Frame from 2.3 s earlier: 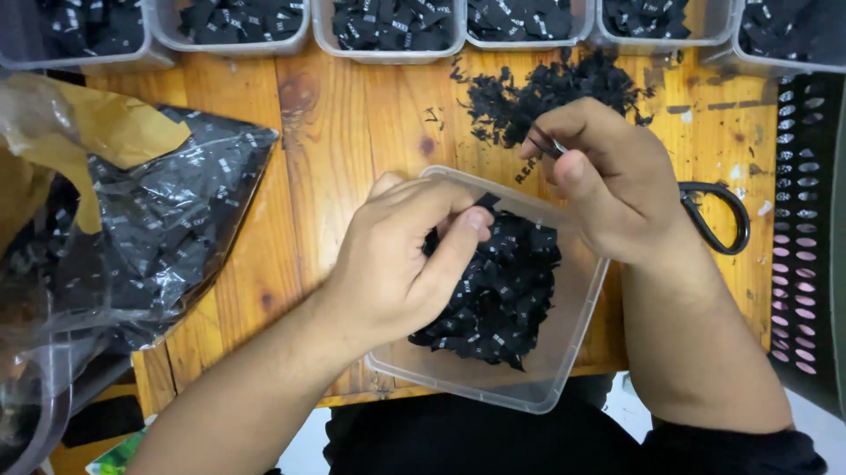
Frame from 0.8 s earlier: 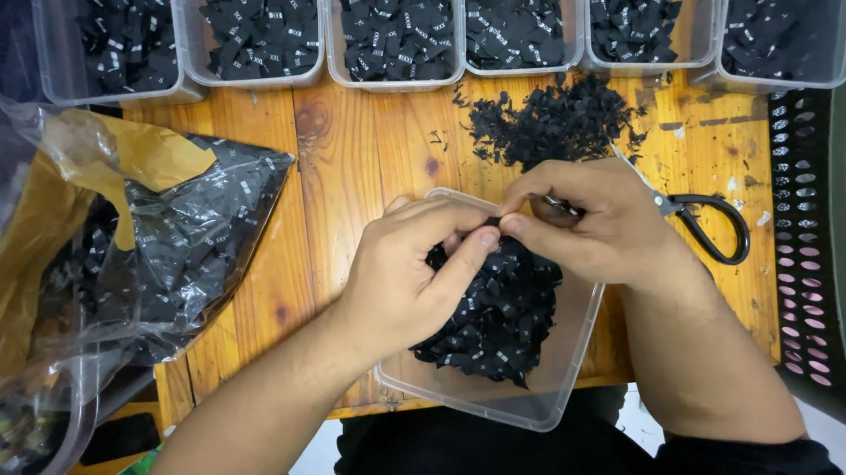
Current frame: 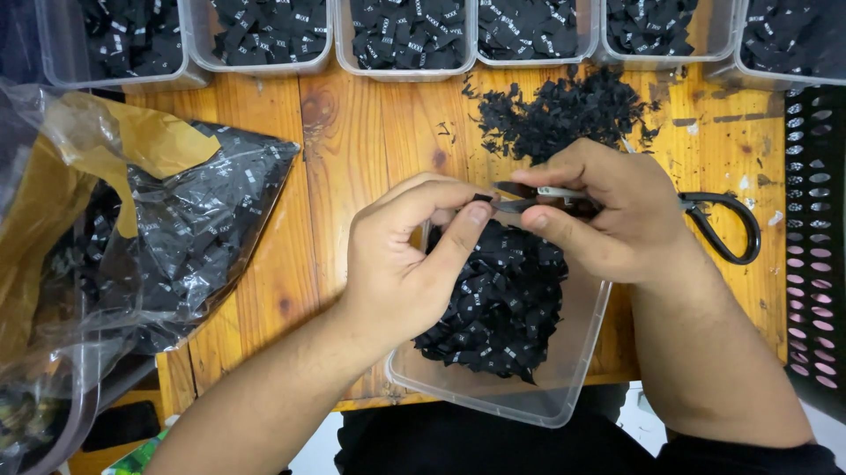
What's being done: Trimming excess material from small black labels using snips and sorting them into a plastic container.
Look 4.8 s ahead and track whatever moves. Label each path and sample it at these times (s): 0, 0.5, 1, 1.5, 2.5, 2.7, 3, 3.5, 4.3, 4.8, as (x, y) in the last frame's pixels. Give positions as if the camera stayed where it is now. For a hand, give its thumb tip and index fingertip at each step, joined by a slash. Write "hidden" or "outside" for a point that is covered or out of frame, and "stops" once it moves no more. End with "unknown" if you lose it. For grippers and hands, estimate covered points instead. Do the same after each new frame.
small metal thread snips: (545, 197) (541, 202) (537, 206) (537, 208) (538, 209) (541, 204) (541, 207) (541, 209) (545, 190) (553, 177)
small black fabric label: (482, 199) (485, 203) (490, 210) (491, 212) (492, 213) (494, 209) (492, 208) (495, 211) (492, 200) (490, 200)
left hand: (483, 207)/(489, 199) (486, 210)/(499, 203) (494, 216)/(504, 210) (496, 216)/(507, 210) (495, 216)/(505, 210) (498, 217)/(508, 212) (491, 214)/(499, 214) (496, 220)/(501, 216) (485, 211)/(494, 197) (461, 203)/(490, 187)
right hand: (529, 213)/(521, 177) (529, 216)/(518, 185) (526, 223)/(515, 190) (524, 226)/(515, 191) (524, 224)/(515, 193) (529, 216)/(521, 190) (534, 219)/(525, 192) (527, 221)/(518, 195) (527, 203)/(521, 176) (536, 187)/(532, 157)

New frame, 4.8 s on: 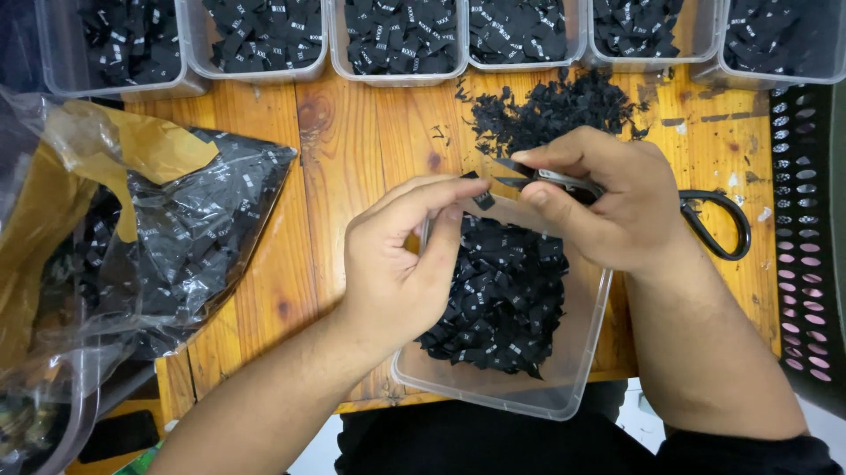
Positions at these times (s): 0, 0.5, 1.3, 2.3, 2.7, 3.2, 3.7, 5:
small metal thread snips: (545, 177) (570, 159) (570, 169) (509, 174) (511, 175) (504, 180) (508, 166) (515, 164)
small black fabric label: (482, 199) (519, 168) hidden (473, 183) (472, 182) (464, 179) (468, 172) (470, 170)
left hand: (455, 203)/(482, 187) (493, 240)/(508, 163) (502, 245)/(518, 170) (461, 194)/(471, 172) (457, 182)/(462, 168) (467, 187)/(459, 148) (463, 180)/(454, 142) (466, 179)/(452, 140)
right hand: (528, 187)/(523, 158) (513, 191)/(529, 152) (522, 181)/(533, 179) (474, 182)/(481, 177) (474, 184)/(478, 177) (470, 191)/(473, 185) (471, 181)/(474, 173) (477, 179)/(479, 166)

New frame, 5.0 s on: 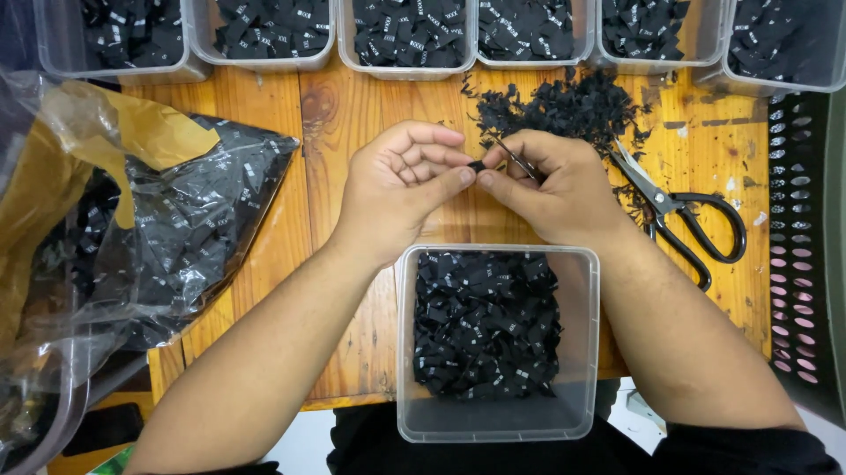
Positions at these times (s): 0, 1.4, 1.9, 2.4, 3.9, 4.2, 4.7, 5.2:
small metal thread snips: (521, 162) (531, 156) (524, 162) (524, 145) (480, 161) (481, 162) (492, 151) (494, 147)
small black fabric label: (476, 166) (470, 163) (476, 169) (466, 156) (461, 150) (461, 150) (461, 148) (465, 153)
left hand: (472, 176)/(458, 136) (464, 166)/(453, 138) (474, 177)/(469, 148) (463, 164)/(469, 156) (455, 156)/(459, 147) (456, 157)/(458, 147) (454, 155)/(458, 146) (458, 161)/(461, 149)
right hand: (483, 175)/(485, 162) (491, 166)/(489, 156) (485, 172)/(486, 163) (507, 151)/(491, 158) (486, 164)/(484, 193) (491, 162)/(486, 195) (503, 154)/(492, 189) (505, 157)/(491, 187)

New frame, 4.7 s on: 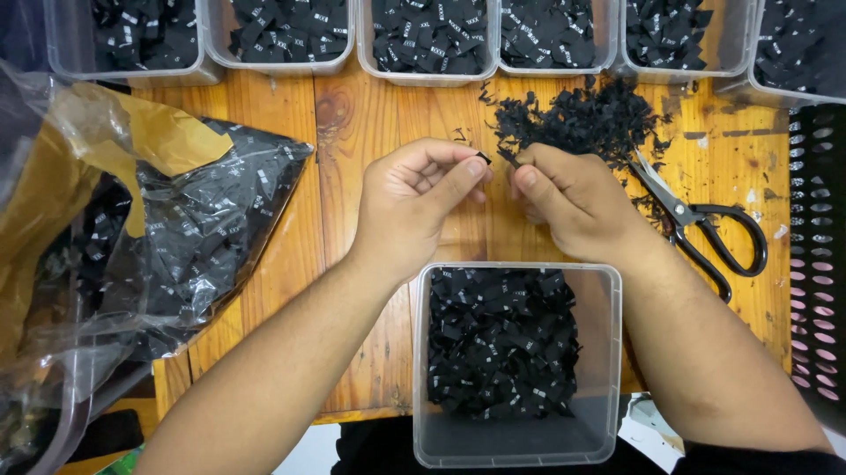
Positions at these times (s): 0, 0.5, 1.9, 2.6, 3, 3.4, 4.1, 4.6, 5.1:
small metal thread snips: (513, 161) (514, 158) (549, 167) (543, 168) (538, 168) (540, 169) (547, 171) (539, 170) (539, 174)
small black fabric label: (482, 158) (487, 164) (502, 179) (497, 178) (494, 178) stops
left hand: (476, 165)/(480, 156) (480, 172)/(482, 159) (490, 184)/(500, 155) (489, 183)/(486, 150) (484, 183)/(484, 154) (487, 186)/(480, 160) (495, 195)/(482, 160) (491, 197)/(485, 160) (485, 192)/(485, 176)
right hand: (525, 165)/(511, 200) (526, 167)/(510, 198) (516, 174)/(510, 172) (511, 174)/(507, 173) (508, 172)/(502, 173) (511, 174)/(509, 176) (510, 177)/(509, 173) (504, 180)/(507, 179) (505, 186)/(504, 177)

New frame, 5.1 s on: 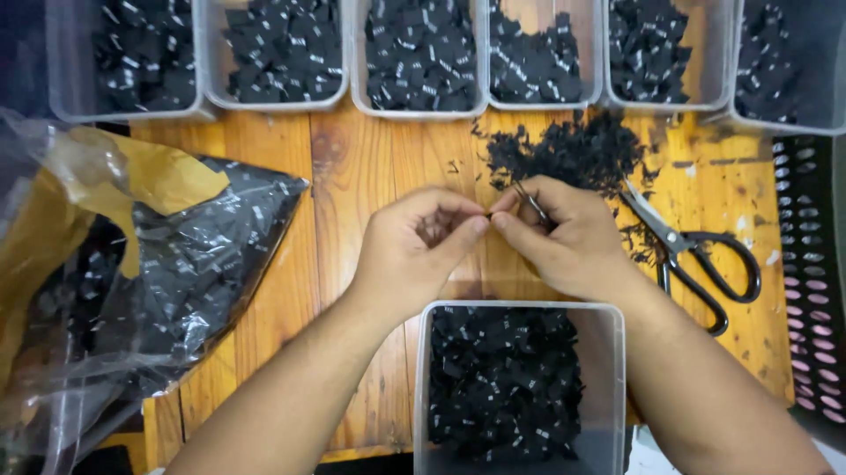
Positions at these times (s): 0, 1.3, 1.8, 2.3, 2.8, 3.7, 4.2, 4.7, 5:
small metal thread snips: (533, 206) (617, 230) (603, 192) (596, 194) (598, 216) (613, 195) (624, 184) (621, 187) (628, 186)
small black fabric label: hidden hidden hidden hidden (548, 242) (553, 201) (565, 190) stops
left hand: (481, 224)/(480, 210) (518, 335)/(501, 349) (500, 337)/(510, 356) (503, 339)/(510, 349) (532, 255)/(523, 272) (558, 202)/(553, 193) (560, 191)/(565, 175) stops
right hand: (501, 218)/(499, 209) (573, 280)/(566, 241) (545, 209)/(554, 205) (542, 206)/(547, 203) (552, 247)/(555, 242) (555, 200)/(551, 193) (569, 198)/(565, 184) (563, 193)/(563, 192) (563, 199)/(567, 194)

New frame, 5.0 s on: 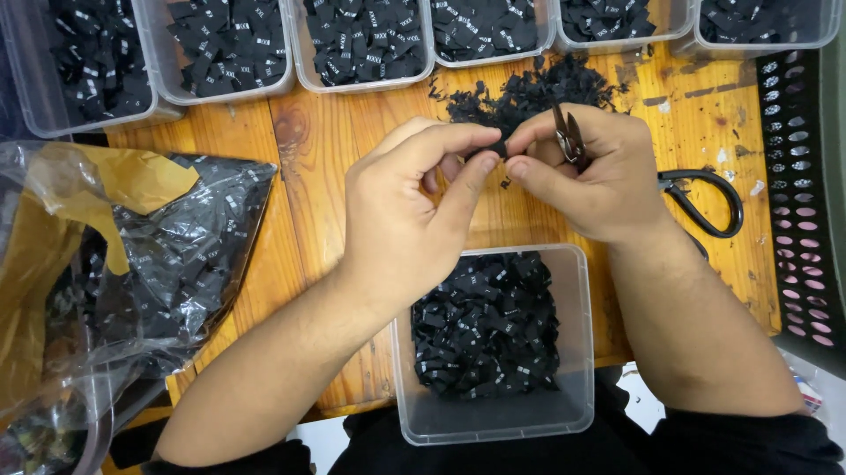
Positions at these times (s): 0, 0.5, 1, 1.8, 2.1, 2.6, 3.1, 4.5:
small metal thread snips: (570, 137) (569, 137) (505, 143) stops
small black fabric label: (500, 149) (503, 153) (473, 134) (484, 138) (484, 139) (484, 139) (487, 139) (491, 145)
left hand: (488, 156)/(496, 139) (493, 160)/(498, 151) (469, 139)/(475, 135) (479, 146)/(480, 139) (479, 146)/(480, 139) (480, 147)/(478, 143) (480, 148)/(481, 142) (486, 155)/(483, 149)
right hand: (508, 158)/(512, 152) (517, 149)/(514, 146) (509, 161)/(497, 166) (510, 164)/(499, 167) (509, 164)/(498, 168) (509, 164)/(503, 171) stops

